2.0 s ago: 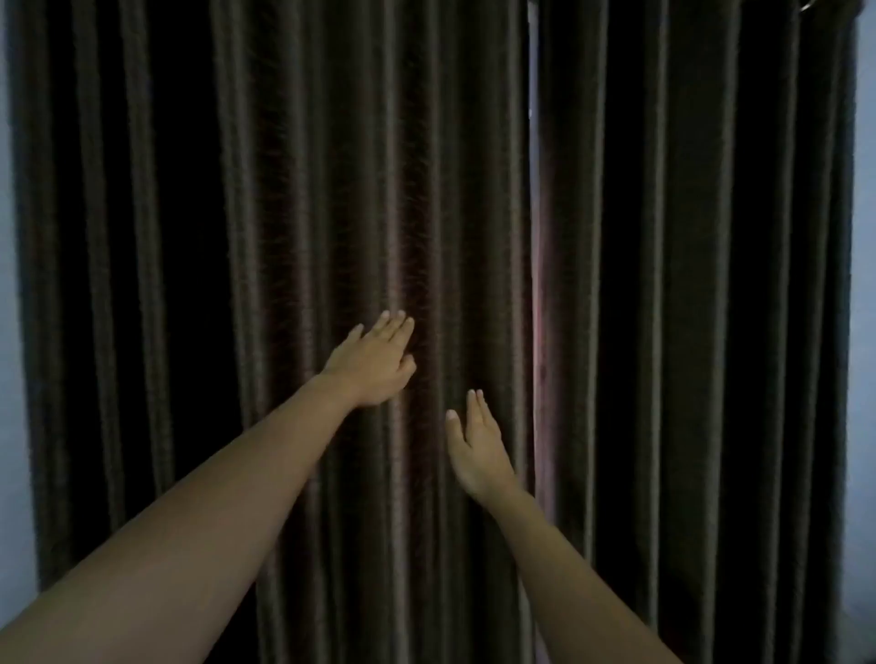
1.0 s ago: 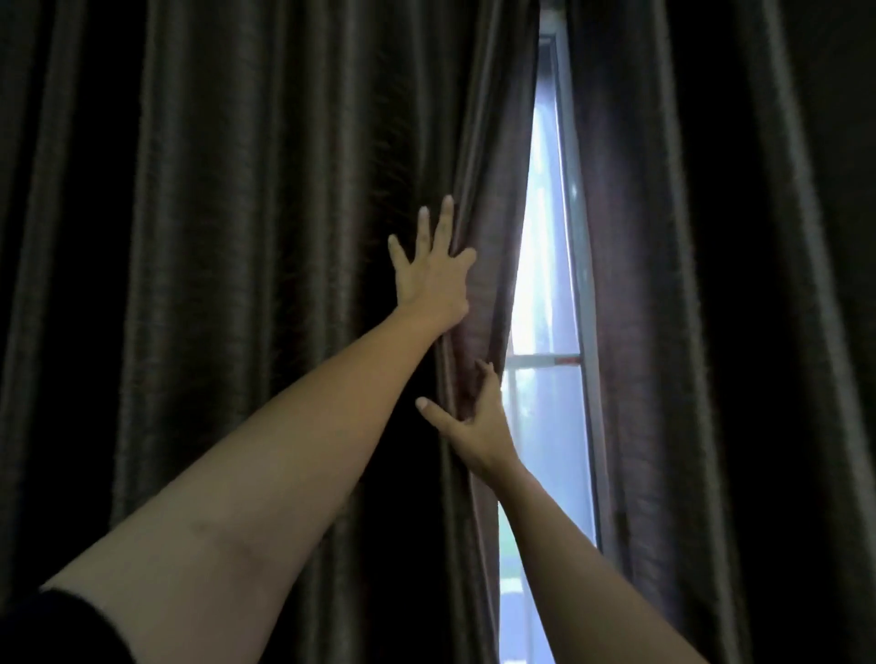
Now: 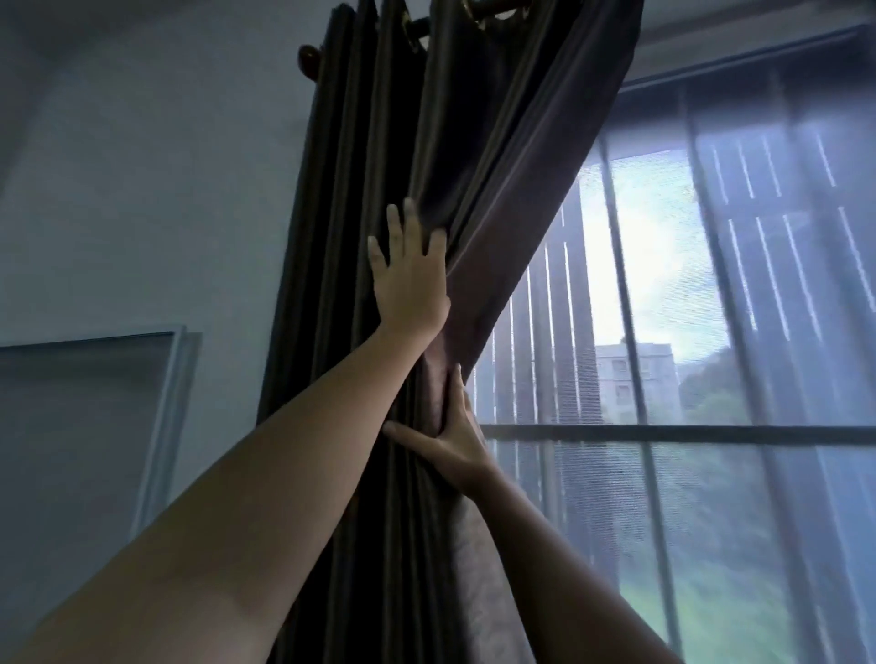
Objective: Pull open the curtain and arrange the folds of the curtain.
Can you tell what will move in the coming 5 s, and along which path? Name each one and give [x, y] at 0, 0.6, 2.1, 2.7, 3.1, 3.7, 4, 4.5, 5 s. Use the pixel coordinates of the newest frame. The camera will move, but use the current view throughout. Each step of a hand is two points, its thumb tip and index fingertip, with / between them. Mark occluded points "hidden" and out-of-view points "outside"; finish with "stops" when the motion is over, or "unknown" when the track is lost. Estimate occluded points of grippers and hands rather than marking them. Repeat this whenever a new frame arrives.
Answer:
dark brown curtain panel: [411, 335] [310, 328] [393, 377] hidden hidden hidden hidden hidden hidden
left hand: [433, 285]/[428, 230] [275, 306]/[225, 262] [692, 296]/[612, 249] outside outside outside outside outside unknown
right hand: [380, 429]/[454, 361] [194, 425]/[290, 369] [760, 523]/[806, 420] outside outside outside unknown

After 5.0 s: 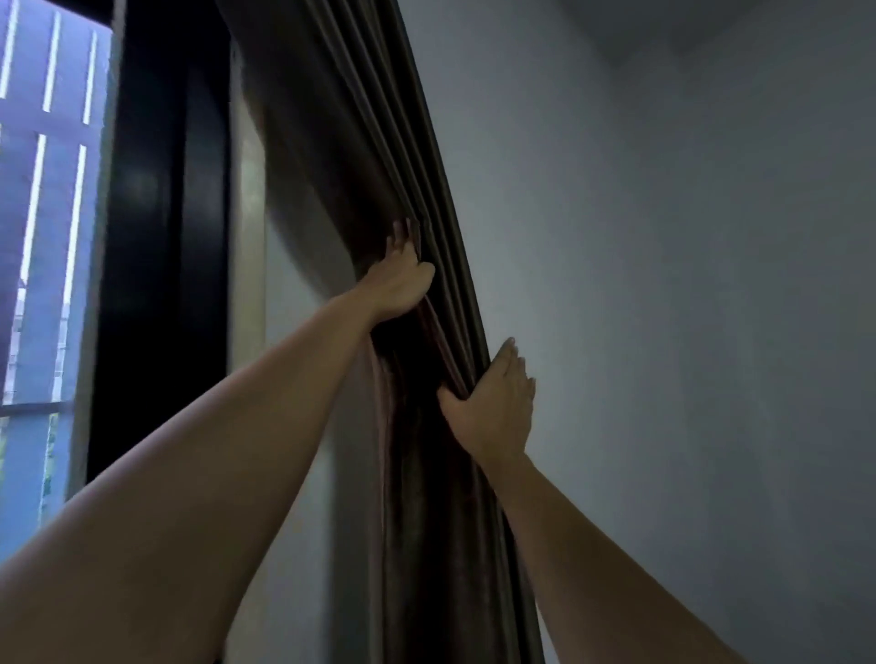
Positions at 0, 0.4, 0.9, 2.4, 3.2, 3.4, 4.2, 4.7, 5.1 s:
dark brown curtain panel: [424, 329] [419, 406] [394, 514] outside outside outside outside outside outside
left hand: [426, 267]/[413, 218] [393, 302]/[353, 243] [236, 459]/[217, 374] outside outside outside outside outside outside
right hand: [444, 381]/[517, 336] [398, 448]/[420, 386] [295, 624]/[332, 504] outside outside outside outside outside outside

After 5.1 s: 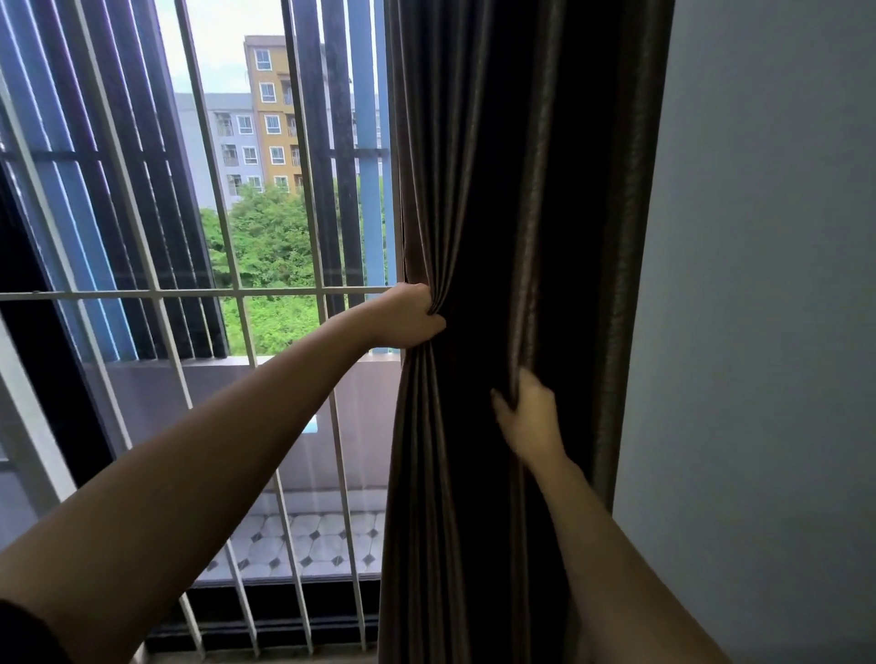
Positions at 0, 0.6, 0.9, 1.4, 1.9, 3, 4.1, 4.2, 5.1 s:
dark brown curtain panel: [520, 329] [520, 329] [495, 330] [468, 350] [456, 360] [457, 355] [450, 355] [453, 359] [451, 399]
left hand: [439, 317]/[423, 329] [460, 316]/[435, 327] [456, 316]/[446, 327] [476, 318]/[487, 334] [485, 329]/[462, 336] [443, 339]/[453, 346] [435, 318]/[449, 315] [450, 322]/[453, 303] [467, 401]/[458, 374]
right hand: [494, 400]/[499, 363] [525, 363]/[553, 334] [541, 372]/[544, 317] [456, 434]/[451, 388] [430, 414]/[426, 389] [454, 352]/[452, 343] [450, 375]/[458, 360] [454, 387]/[460, 373] [403, 466]/[445, 404]

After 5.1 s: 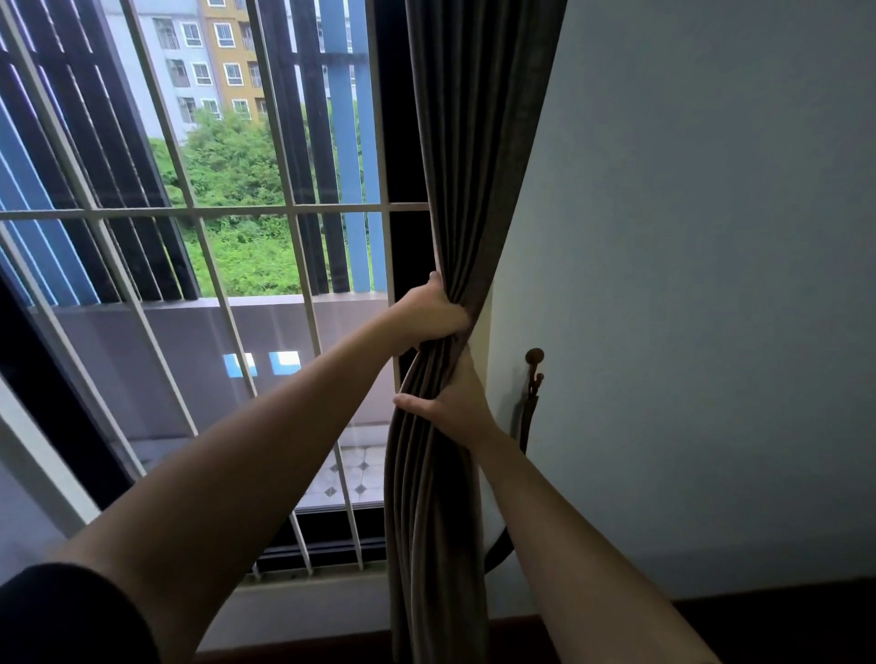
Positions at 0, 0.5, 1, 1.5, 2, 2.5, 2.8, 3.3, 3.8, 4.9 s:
dark brown curtain panel: [445, 329] [450, 332] [441, 328] [435, 325] [441, 342] [439, 350] [441, 343] [438, 344] [430, 337] [436, 327]
brown fabric curtain tieback: [523, 435] [523, 435] [523, 435] [523, 435] [506, 501] [493, 481] [492, 493] [394, 448] [417, 391] [392, 397]
left hand: [464, 329]/[451, 302] [488, 297]/[455, 292] [452, 280]/[440, 284] [449, 275]/[432, 275] [445, 273]/[436, 273] [444, 274]/[437, 272] [449, 273]/[440, 274] [450, 275]/[440, 277] [447, 273]/[433, 272] [455, 277]/[443, 274]
right hand: [396, 400]/[438, 335] [409, 395]/[439, 341] [412, 394]/[440, 334] [412, 385]/[436, 323] [506, 428]/[522, 425] [514, 425]/[513, 439] [485, 402]/[489, 406] [400, 393]/[401, 406] [395, 372]/[422, 368] [424, 341]/[454, 333]

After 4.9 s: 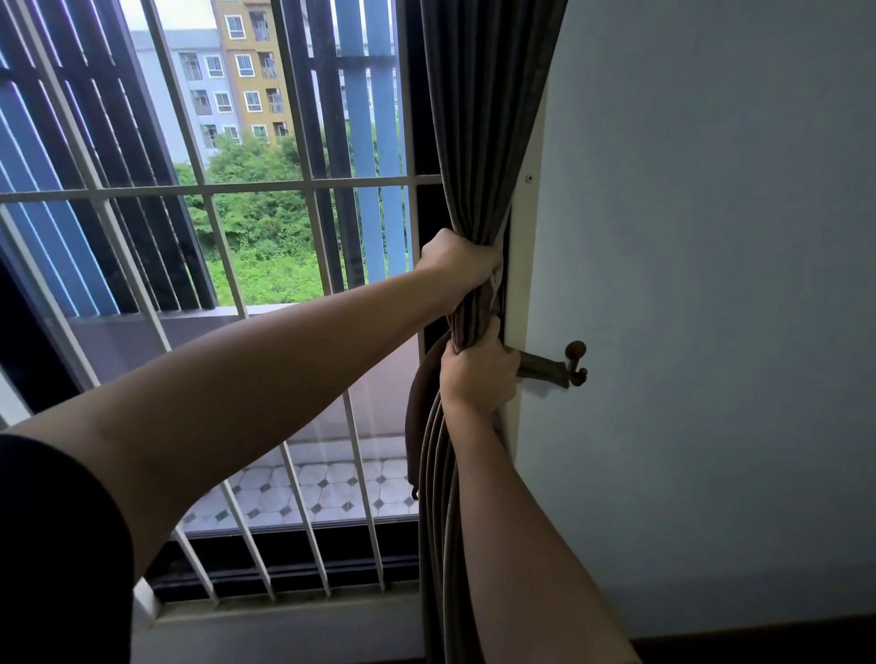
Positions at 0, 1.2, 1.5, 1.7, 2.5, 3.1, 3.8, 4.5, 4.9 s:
dark brown curtain panel: [469, 315] [493, 308] [493, 307] [481, 313] [484, 315] [475, 310] [478, 318] [472, 318] [482, 332]
brown fabric curtain tieback: [428, 383] [466, 382] [469, 383] [481, 373] [494, 381] [493, 379] [501, 380] [506, 386] [512, 398]
left hand: [491, 256]/[477, 253] [455, 358]/[453, 348] [461, 396]/[482, 371] [487, 385]/[490, 362] [498, 373]/[496, 362] [490, 377]/[493, 365] [493, 376]/[493, 361] [485, 372]/[470, 362] [496, 371]/[466, 367]
right hand: [456, 331]/[488, 322] [467, 359]/[489, 357] [460, 363]/[478, 348] [490, 357]/[511, 308] [507, 393]/[523, 380] [503, 392]/[492, 381] [508, 387]/[502, 402] [517, 393]/[509, 399] [517, 393]/[515, 399]

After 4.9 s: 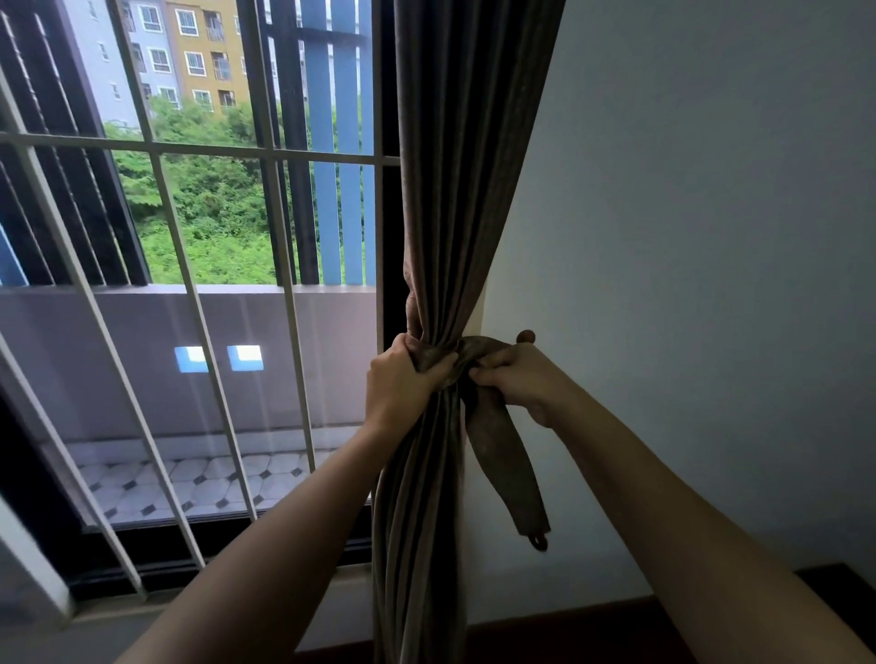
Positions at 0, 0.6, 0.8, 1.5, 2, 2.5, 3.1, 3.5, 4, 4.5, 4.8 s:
dark brown curtain panel: [441, 315] [441, 319] [436, 317] [431, 314] [427, 293] [439, 255] [514, 298] [583, 303] [640, 297] [634, 304] [645, 309]
brown fabric curtain tieback: [468, 376] [448, 378] [439, 379] [412, 380] [408, 367] [391, 353] [458, 379] [523, 388] [586, 376] [586, 374] [599, 377]
left hand: [453, 352]/[424, 349] [444, 411]/[411, 388] [476, 443]/[430, 438] [391, 380]/[407, 383] [374, 365]/[401, 358] [378, 349]/[394, 356] [450, 372]/[460, 379] [521, 380]/[502, 384] [589, 371]/[579, 375] [572, 384]/[572, 374] [582, 387]/[599, 359]
right hand: [471, 374]/[469, 380] [458, 373]/[451, 369] [447, 369]/[446, 367] [463, 371]/[448, 377] [452, 371]/[437, 369] [412, 346]/[419, 356] [460, 389]/[490, 387] [534, 381]/[556, 376] [587, 357]/[601, 363] [607, 350]/[604, 368] [571, 357]/[613, 361]

